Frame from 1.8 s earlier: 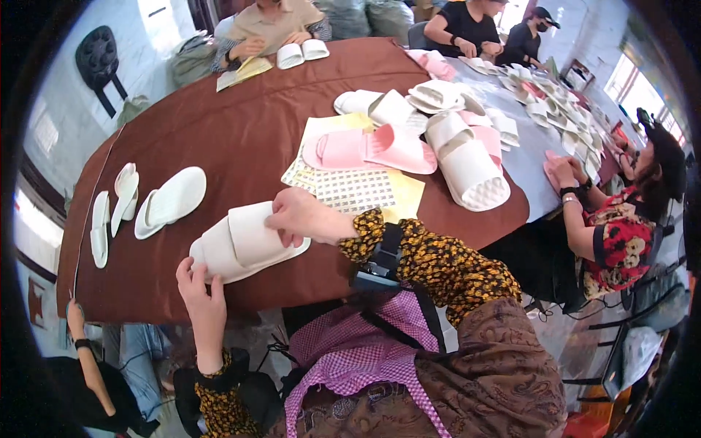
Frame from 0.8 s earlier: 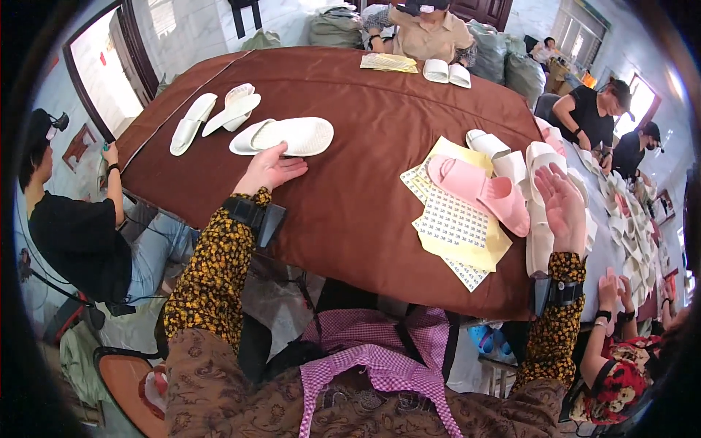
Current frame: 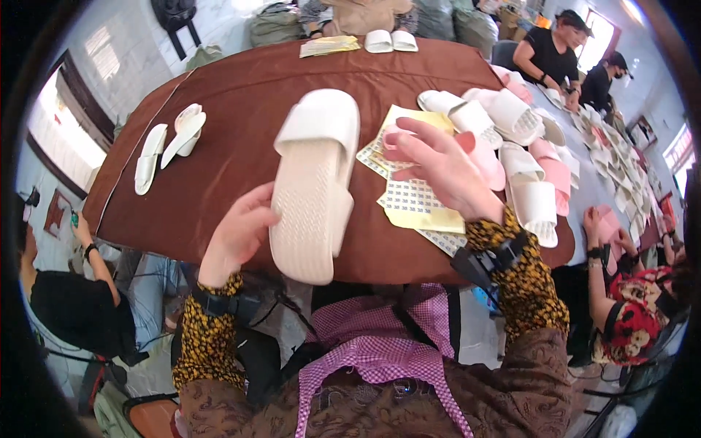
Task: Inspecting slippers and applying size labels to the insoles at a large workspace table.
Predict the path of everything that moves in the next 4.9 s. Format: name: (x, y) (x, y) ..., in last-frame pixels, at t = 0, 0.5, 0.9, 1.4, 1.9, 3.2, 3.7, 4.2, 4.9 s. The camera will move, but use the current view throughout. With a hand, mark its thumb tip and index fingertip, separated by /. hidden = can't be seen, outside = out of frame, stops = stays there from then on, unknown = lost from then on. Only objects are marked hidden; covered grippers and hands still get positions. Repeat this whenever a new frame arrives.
white slide slipper: (307, 203) (338, 228) (322, 202) (234, 200) (296, 192) (290, 204) stops
white slide slipper: (323, 126) (378, 166) (380, 157) (406, 154) (362, 190) (341, 189) stops
left hand: (276, 213)/(291, 183) (297, 239)/(304, 204) (291, 241)/(299, 216) (153, 200)/(154, 179) (264, 132)/(264, 122) (382, 259)/(385, 221) (397, 263)/(393, 227) (396, 263)/(393, 228) unknown
right hand: (397, 135)/(395, 125) (402, 153)/(389, 151) (413, 145)/(398, 141) (461, 119)/(451, 115) (376, 102)/(375, 99) (436, 204)/(426, 203) (436, 221)/(431, 208) stops

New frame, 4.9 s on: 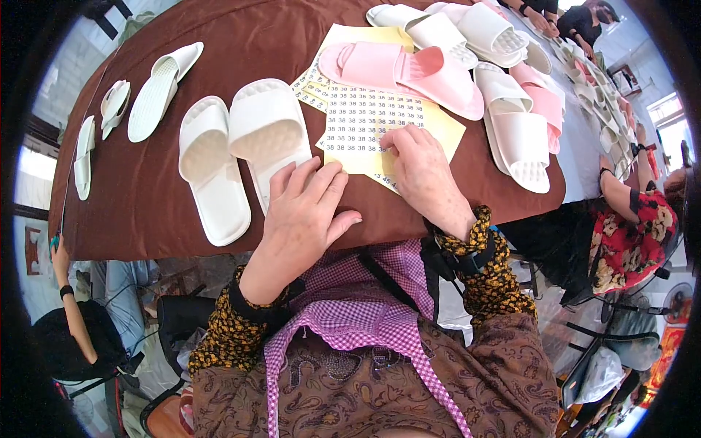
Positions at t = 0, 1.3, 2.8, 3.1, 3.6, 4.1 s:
right hand: (397, 157)/(389, 145) (403, 156)/(392, 137) (399, 155)/(391, 141) (397, 152)/(392, 138) (389, 142)/(382, 130) (392, 137)/(390, 127)

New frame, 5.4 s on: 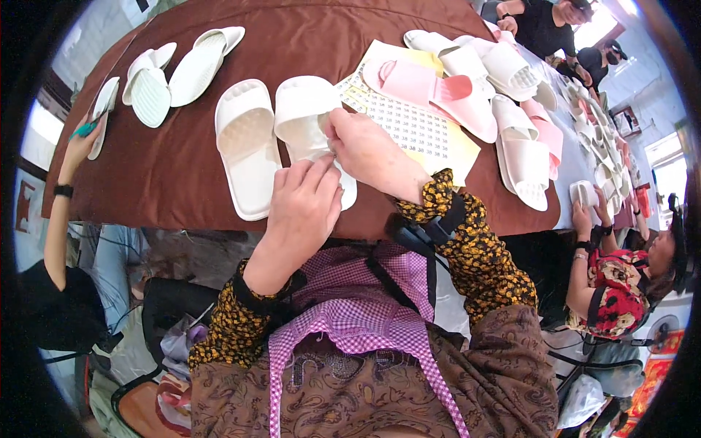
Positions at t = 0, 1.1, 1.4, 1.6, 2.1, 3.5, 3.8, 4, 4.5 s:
white slide slipper: (248, 148) (251, 146) (255, 138) (262, 164) (251, 137) (280, 91) (481, 24) (536, 81) (536, 81)
white slide slipper: (310, 131) (324, 138) (342, 90) (317, 101) (309, 150) (322, 101) (506, 49) (544, 96) (544, 96)
white slide slipper: (140, 74) (140, 74) (140, 74) (140, 74) (140, 74) (140, 74) (140, 74) (136, 98) (147, 90)
left hand: (335, 191)/(336, 173) (221, 160)/(207, 147) (245, 171)/(213, 141) (225, 147)/(204, 125) (219, 97)/(222, 90) (215, 104)/(217, 95) (175, 103)/(163, 95) (151, 114)/(141, 119) (172, 95)/(148, 109)
right hand: (338, 137)/(337, 131) (316, 95)/(316, 78) (372, 58)/(386, 57) (386, 72)/(381, 78) (380, 143)/(366, 139) (371, 81)/(349, 82) (535, 73)/(524, 68) (547, 97)/(537, 91) (492, 123)/(476, 97)

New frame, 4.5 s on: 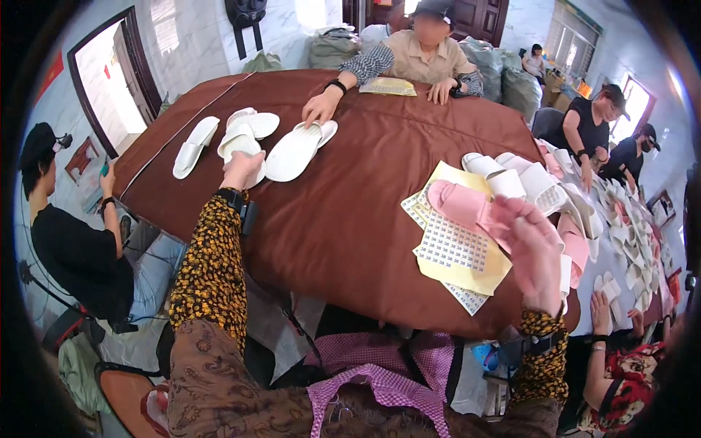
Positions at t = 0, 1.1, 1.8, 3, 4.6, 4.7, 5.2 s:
white slide slipper: (238, 140) (367, 280) (357, 239) (379, 227) stops
white slide slipper: (248, 159) (435, 228) (456, 221) (339, 248) (376, 267) (385, 254) (409, 238)
left hand: (256, 156)/(230, 158) (311, 267)/(369, 267) (334, 267)/(346, 253) (292, 267)/(292, 258) (361, 240)/(362, 233) (349, 224)/(352, 216) (357, 203)/(355, 217)
right hand: (515, 220)/(504, 200) (457, 199)/(448, 192) (470, 229)/(474, 212) (405, 281)/(399, 249) (482, 263)/(478, 252) (501, 250)/(493, 240) (463, 266)/(453, 263)

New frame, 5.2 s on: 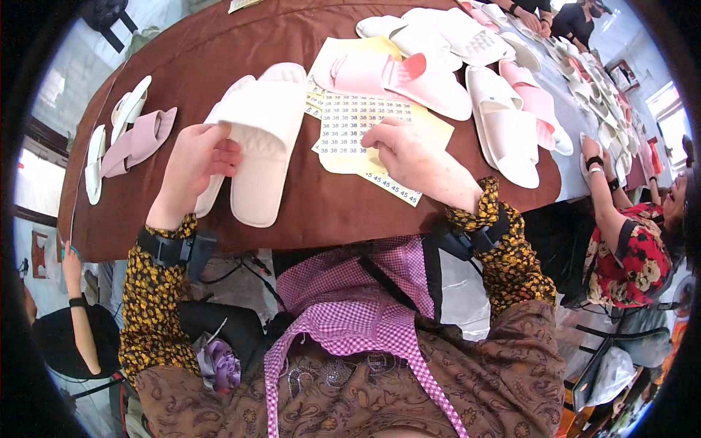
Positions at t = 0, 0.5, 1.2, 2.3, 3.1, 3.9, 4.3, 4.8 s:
white slide slipper: (222, 126) (226, 143) stops
white slide slipper: (266, 145) (278, 137) (278, 137) (278, 137) (277, 149) (282, 139) (284, 143) (278, 140)
left hand: (228, 124)/(235, 139) (217, 176)/(209, 164) (340, 203)/(342, 170) (340, 203)/(341, 169) (270, 189)/(272, 172) (286, 200)/(301, 175) stops
right hand: (383, 147)/(371, 145) (377, 155)/(369, 147) (379, 157)/(366, 146) (382, 154)/(368, 143) (341, 155)/(328, 152) (321, 168)/(315, 168) (319, 175)/(315, 171) (331, 183)/(308, 166)

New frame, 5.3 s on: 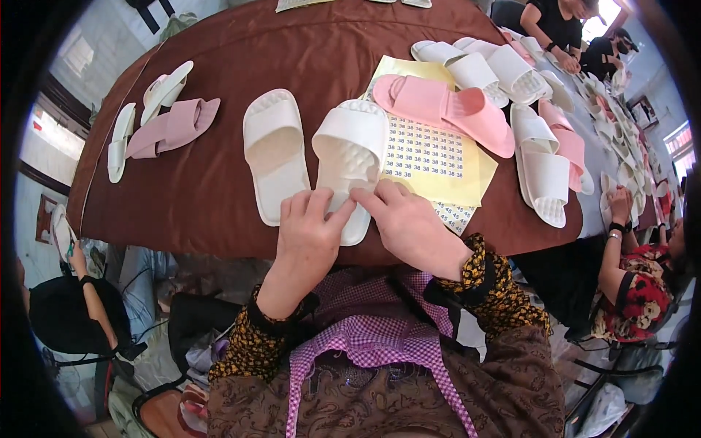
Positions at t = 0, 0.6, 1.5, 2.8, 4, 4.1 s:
white slide slipper: (276, 153) (276, 155) (283, 153) (393, 41) (501, 83) (501, 83)
white slide slipper: (349, 164) (341, 171) (368, 145) (456, 73) (543, 101) (543, 101)
left hand: (332, 220)/(350, 200) (259, 187)/(244, 164) (263, 144)/(266, 110) (238, 162)/(231, 132) (177, 127)/(166, 120) (187, 118)/(182, 117)
right hand: (380, 216)/(363, 191) (372, 128)/(372, 110) (428, 112)/(440, 119) (473, 83)/(462, 85) (428, 201)/(418, 182) (416, 219)/(406, 197)

